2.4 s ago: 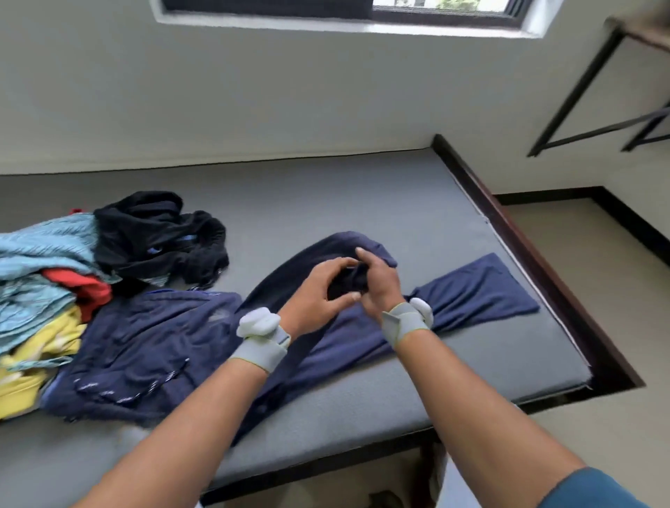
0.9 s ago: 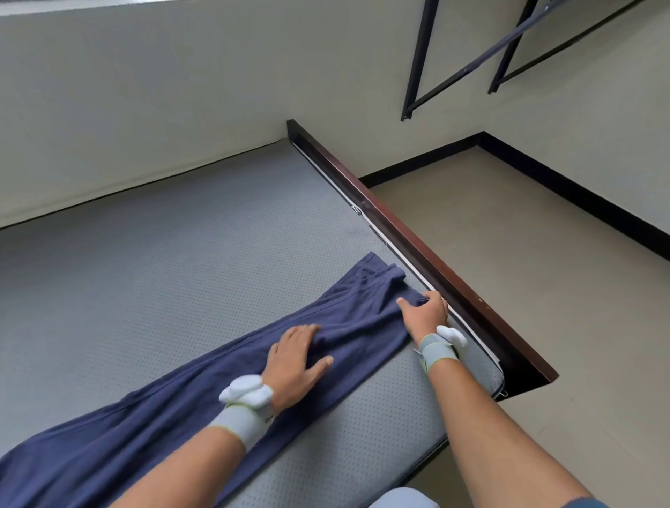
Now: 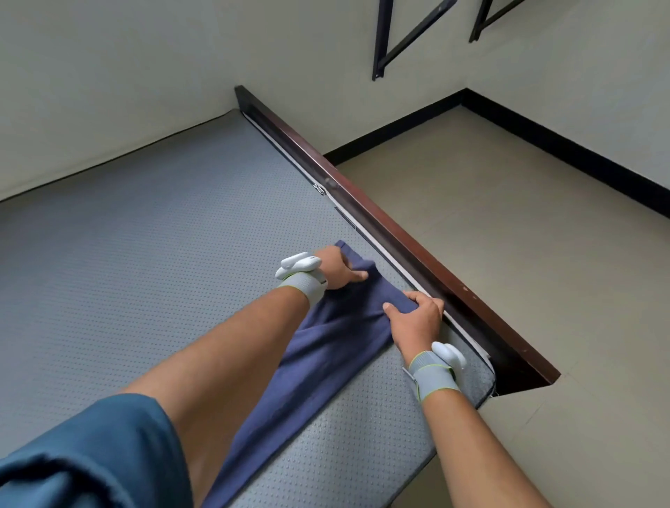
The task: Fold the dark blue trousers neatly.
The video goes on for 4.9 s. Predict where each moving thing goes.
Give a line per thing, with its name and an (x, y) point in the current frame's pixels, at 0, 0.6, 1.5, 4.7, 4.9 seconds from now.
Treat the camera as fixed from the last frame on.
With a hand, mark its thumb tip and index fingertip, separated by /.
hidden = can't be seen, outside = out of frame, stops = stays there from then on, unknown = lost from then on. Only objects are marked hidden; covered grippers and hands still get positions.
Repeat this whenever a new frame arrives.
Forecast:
dark blue trousers: (319, 361) (317, 349) (342, 347) outside outside
left hand: (362, 271)/(345, 277) (341, 253)/(333, 249) (372, 260)/(364, 244) outside outside
right hand: (386, 305)/(399, 300) (386, 292)/(391, 286) (433, 308)/(437, 293) (174, 485)/(193, 448) (200, 435)/(219, 391)

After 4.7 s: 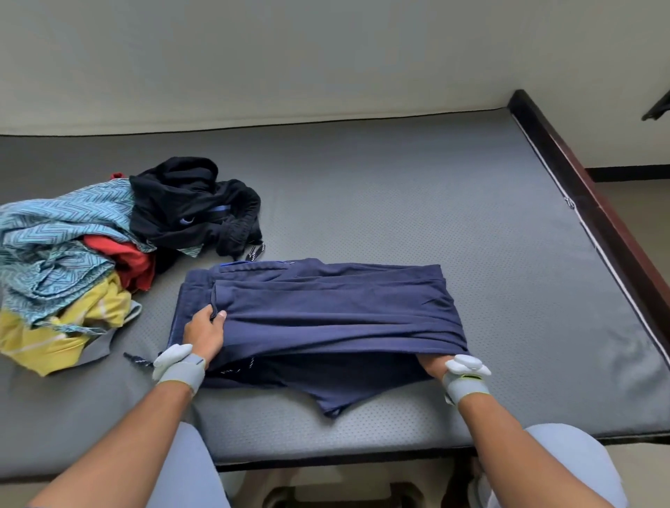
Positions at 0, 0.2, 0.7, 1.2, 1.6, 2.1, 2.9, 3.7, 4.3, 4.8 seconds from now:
dark blue trousers: (319, 325) (353, 318) (346, 323) (335, 315) (332, 302) (338, 296) (369, 325) (354, 316) (340, 321) (327, 317)
left hand: (224, 313)/(219, 327) (246, 310)/(244, 318) (252, 313)/(244, 317) (411, 327)/(407, 305) (470, 283)/(455, 276) (467, 252)/(460, 257) (389, 276)/(375, 258) (259, 302)/(250, 295) (279, 311)/(290, 292) (220, 318)/(207, 318)
right hand: (422, 338)/(427, 327) (441, 321)/(453, 304) (429, 359)/(436, 361) (477, 352)/(482, 340) (486, 352)/(484, 341) (502, 363)/(496, 354) (417, 346)/(417, 330) (308, 364)/(302, 321) (274, 358)/(294, 306) (312, 374)/(310, 329)

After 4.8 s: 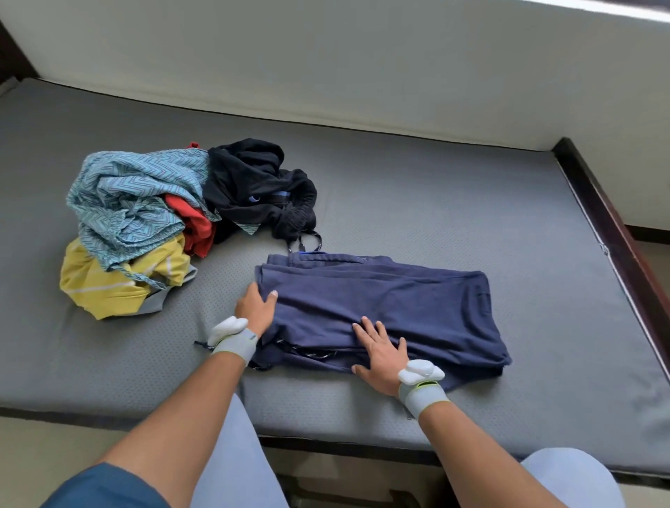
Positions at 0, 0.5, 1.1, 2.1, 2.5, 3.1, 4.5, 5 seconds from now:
dark blue trousers: (377, 312) (376, 319) (374, 314) (376, 318) (378, 318) (335, 318) (384, 353) (377, 351)
left hand: (276, 295)/(261, 293) (352, 304)/(346, 265) (484, 325)/(489, 307) (469, 378)/(458, 332) (421, 349)/(402, 305) (314, 270)/(325, 284) (386, 261)/(374, 267) (393, 300)/(369, 286)
right hand: (356, 363)/(358, 321) (472, 364)/(475, 336) (496, 364)/(505, 363) (456, 354)/(463, 326) (468, 331)/(475, 340) (295, 316)/(293, 284) (442, 347)/(441, 333) (415, 337)/(424, 320)

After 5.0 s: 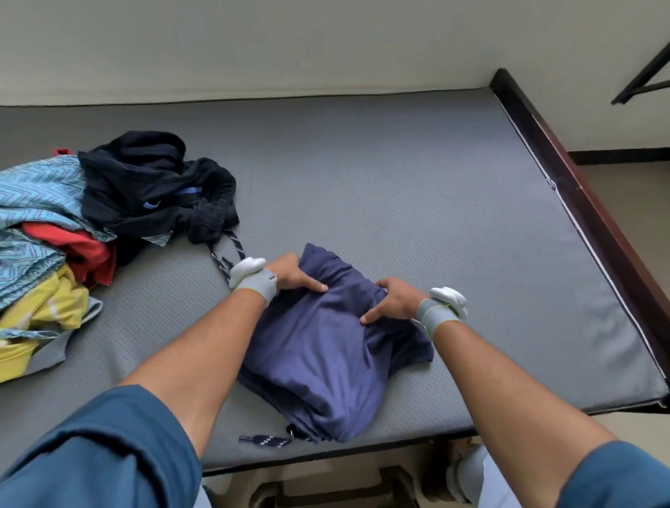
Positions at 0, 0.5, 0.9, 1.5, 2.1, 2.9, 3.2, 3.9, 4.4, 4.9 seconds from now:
dark blue trousers: (325, 346) (347, 192) (352, 276) (353, 278) (358, 272) (358, 273) (354, 273) (351, 275) (366, 284) (538, 314)
left hand: (331, 288)/(306, 275) (311, 192)/(298, 175) (282, 299)/(283, 275) (356, 317)/(328, 259) (320, 324)/(302, 322) (295, 325)/(287, 326) (292, 325)/(285, 326) (318, 309)/(279, 277) (387, 313)/(341, 266) (565, 356)/(528, 290)
right hand: (362, 323)/(373, 299) (392, 190)/(382, 175) (374, 339)/(384, 318) (358, 302)/(367, 268) (350, 357)/(358, 317) (376, 328)/(368, 326) (383, 333)/(373, 333) (383, 320)/(417, 277) (449, 304)/(429, 272) (554, 320)/(582, 288)

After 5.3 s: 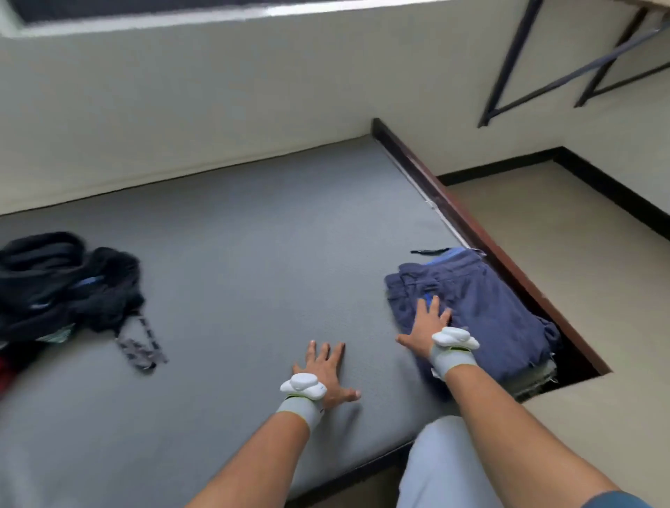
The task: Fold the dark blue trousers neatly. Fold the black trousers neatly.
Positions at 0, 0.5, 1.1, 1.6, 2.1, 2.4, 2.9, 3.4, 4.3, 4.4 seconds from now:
dark blue trousers: (476, 314) (457, 303) stops
black trousers: (68, 285) (68, 285) (68, 285) (71, 290) (152, 341) (158, 360) (179, 349) (139, 388) (220, 380) (216, 401)
left hand: (358, 392)/(338, 339) (151, 382)/(113, 357) (116, 340)/(80, 320) (138, 323)/(134, 323) (206, 399)/(192, 402) (206, 422)/(206, 411) (158, 363)/(153, 334) (86, 357)/(98, 329) (141, 379)/(158, 350) (134, 399)/(164, 362)
right hand: (394, 336)/(419, 297) (188, 360)/(212, 302) (179, 374)/(228, 339) (169, 368)/(221, 351) (222, 357)/(214, 332) (178, 357)/(195, 367) (112, 336)/(140, 336) (96, 421)/(71, 356) (136, 374)/(176, 356) (127, 411)/(171, 376)

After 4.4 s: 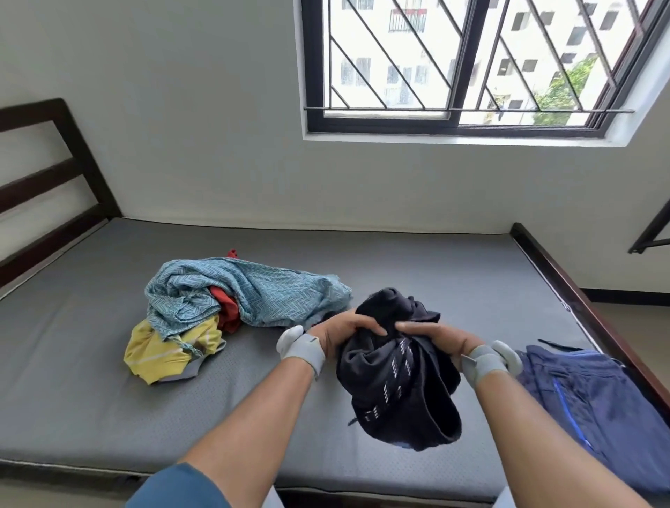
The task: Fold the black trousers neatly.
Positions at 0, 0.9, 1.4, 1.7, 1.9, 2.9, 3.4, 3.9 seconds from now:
black trousers: (398, 372) (448, 289) (441, 322) (437, 323) (431, 321) (416, 331) (393, 337) (381, 318)
light blue patterned garment: (228, 288) (228, 288) (228, 288) (254, 274) (243, 279) (202, 291) stops
left hand: (388, 336)/(401, 325) (427, 266)/(432, 217) (353, 349)/(350, 313) (355, 340)/(362, 315) (323, 317)/(329, 313) (382, 325)/(384, 318) (326, 350)/(330, 342) (290, 306)/(301, 293)
right hand: (392, 338)/(386, 340) (441, 295)/(456, 284) (409, 359)/(415, 337) (403, 354)/(403, 339) (403, 353)/(403, 344) (412, 327)/(415, 299) (436, 284)/(426, 278) (462, 294)/(464, 291)

